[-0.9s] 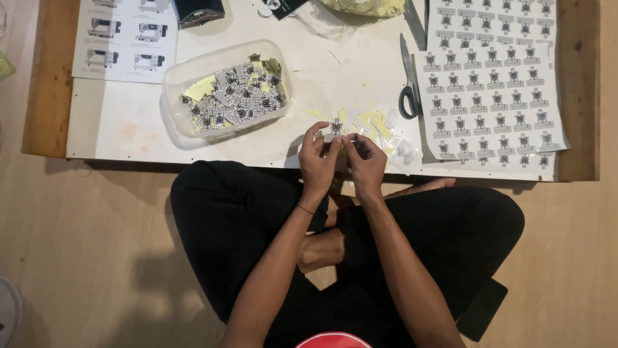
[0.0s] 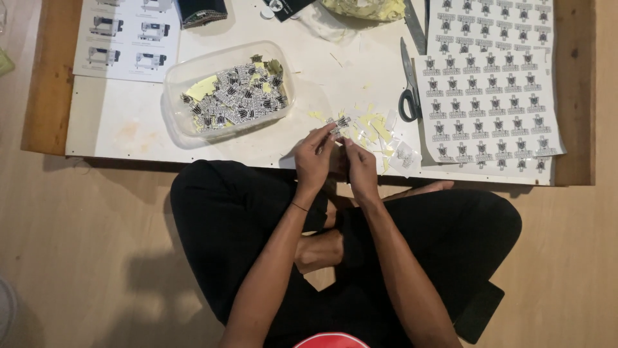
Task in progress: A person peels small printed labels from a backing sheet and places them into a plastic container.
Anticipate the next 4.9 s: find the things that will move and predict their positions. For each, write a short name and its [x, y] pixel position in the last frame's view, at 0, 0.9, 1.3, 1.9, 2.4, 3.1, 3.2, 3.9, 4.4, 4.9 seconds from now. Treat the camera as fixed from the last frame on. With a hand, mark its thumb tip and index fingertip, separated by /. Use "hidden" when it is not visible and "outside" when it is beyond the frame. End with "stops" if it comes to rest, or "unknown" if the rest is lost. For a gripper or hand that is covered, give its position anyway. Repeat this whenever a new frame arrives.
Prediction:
right hand: [348, 142]/[338, 143] [340, 141]/[330, 161] [338, 141]/[332, 162] [340, 143]/[331, 159] [341, 146]/[330, 159] [337, 146]/[331, 165] [337, 145]/[331, 165] [337, 146]/[330, 159] [341, 143]/[336, 145] [344, 143]/[342, 141]

